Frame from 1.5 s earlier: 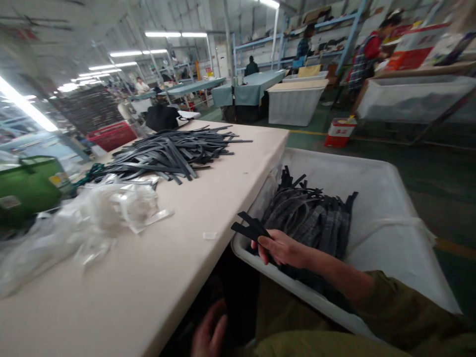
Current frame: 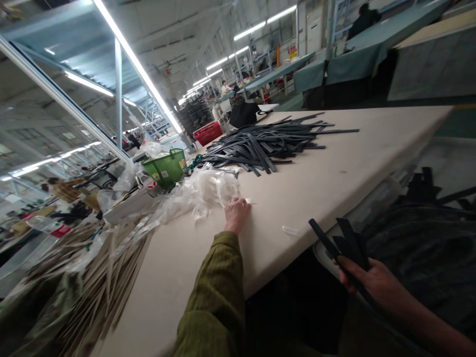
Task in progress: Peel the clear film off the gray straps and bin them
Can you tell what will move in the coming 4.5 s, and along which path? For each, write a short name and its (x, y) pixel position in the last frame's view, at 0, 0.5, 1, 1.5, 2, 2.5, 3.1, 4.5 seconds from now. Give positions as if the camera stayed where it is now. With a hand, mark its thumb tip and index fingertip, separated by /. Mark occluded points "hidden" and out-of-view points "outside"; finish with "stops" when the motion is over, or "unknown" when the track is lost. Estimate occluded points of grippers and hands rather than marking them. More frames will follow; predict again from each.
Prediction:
bunch of dark gray straps: (356, 258) (356, 264) (354, 266) (359, 270) (357, 319) (360, 325) (365, 327) (361, 327)
gray strap: hidden hidden hidden hidden (320, 296) (325, 303) (329, 303) (300, 292)
clear plastic film strip: (239, 199) (245, 229) (242, 241) (243, 238) (248, 247) (248, 249) (247, 251) (247, 239)
left hand: (249, 204)/(247, 205) (254, 267)/(257, 254) (262, 292)/(271, 292) (271, 259)/(278, 268) (286, 282)/(289, 289) (290, 284)/(296, 293) (292, 286)/(297, 292) (336, 320)/(344, 331)
right hand: (335, 255)/(343, 279) (332, 259)/(338, 276) (334, 265)/(340, 284) (342, 274)/(343, 289) (351, 325)/(369, 352) (354, 333)/outside (355, 333)/outside (345, 331)/outside

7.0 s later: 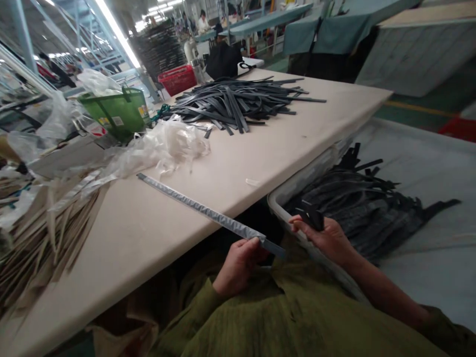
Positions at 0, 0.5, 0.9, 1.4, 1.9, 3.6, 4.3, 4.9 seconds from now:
bunch of dark gray straps: (312, 216) (294, 252) (315, 220) (338, 185) (375, 202) (307, 194) (261, 218) (283, 198)
gray strap: (210, 213) (219, 214) (244, 244) (279, 245) (314, 235) hidden hidden hidden
clear plastic film strip: (202, 208) (216, 212) (244, 244) (279, 245) (314, 235) hidden hidden hidden
left hand: (259, 237)/(263, 242) (254, 237)/(260, 233) (185, 179)/(190, 176) (271, 237)/(276, 235) (308, 247)/(303, 253) (247, 240)/(245, 231) (244, 213)/(249, 220) (190, 158)/(188, 161)
right hand: (288, 226)/(285, 228) (281, 249)/(275, 247) unknown

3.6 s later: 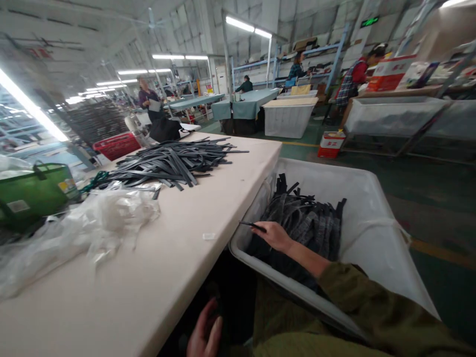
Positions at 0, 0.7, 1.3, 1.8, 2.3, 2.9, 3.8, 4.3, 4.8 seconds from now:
bunch of dark gray straps: (259, 229) (222, 279) (240, 243) (237, 259) (224, 269) (222, 261) (256, 299) stops
clear plastic film strip: hidden hidden (113, 232) (154, 261) (177, 250) (179, 266) (174, 263) stops
left hand: (219, 312)/(216, 298) (203, 282)/(211, 287) (134, 229)/(132, 232) (172, 278)/(172, 282) (211, 298)/(216, 301) (214, 287)/(216, 292) (208, 276)/(209, 284) (211, 273)/(212, 274) (211, 275)/(213, 278)
right hand: (249, 229)/(249, 230) (219, 289)/(229, 304) (234, 247)/(234, 260) (231, 266)/(235, 281) (217, 276)/(217, 290) (217, 271)/(222, 282) (248, 303)/(259, 321) (247, 304)/(258, 318) (249, 304)/(259, 315)

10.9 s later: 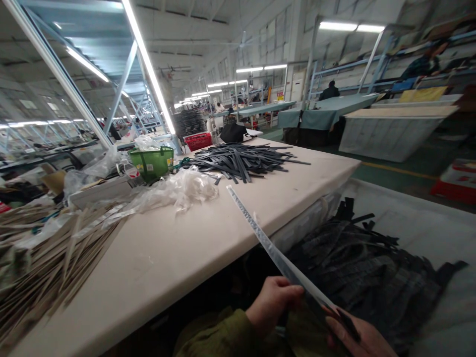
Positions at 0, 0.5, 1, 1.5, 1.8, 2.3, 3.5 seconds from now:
bunch of dark gray straps: (344, 325) (350, 344) (314, 303) (394, 333) (344, 244) (340, 243) (360, 211)
gray strap: (283, 262) (274, 252) (258, 236) (274, 309) (268, 346) (290, 314) hidden
clear plastic film strip: (253, 224) (248, 222) (255, 232) (274, 309) (268, 346) (290, 314) hidden
left hand: (304, 286)/(302, 294) (276, 253)/(275, 257) (289, 273)/(296, 277) (248, 207)/(247, 212) (273, 260)/(276, 261) (297, 288)/(298, 274) (273, 291)/(269, 279)
right hand: (330, 308)/(317, 307) (331, 318)/(318, 296) (306, 294)/(295, 283) (362, 337)/(354, 349) (326, 255)/(316, 260) (319, 251)/(306, 252) (348, 205)/(352, 203)

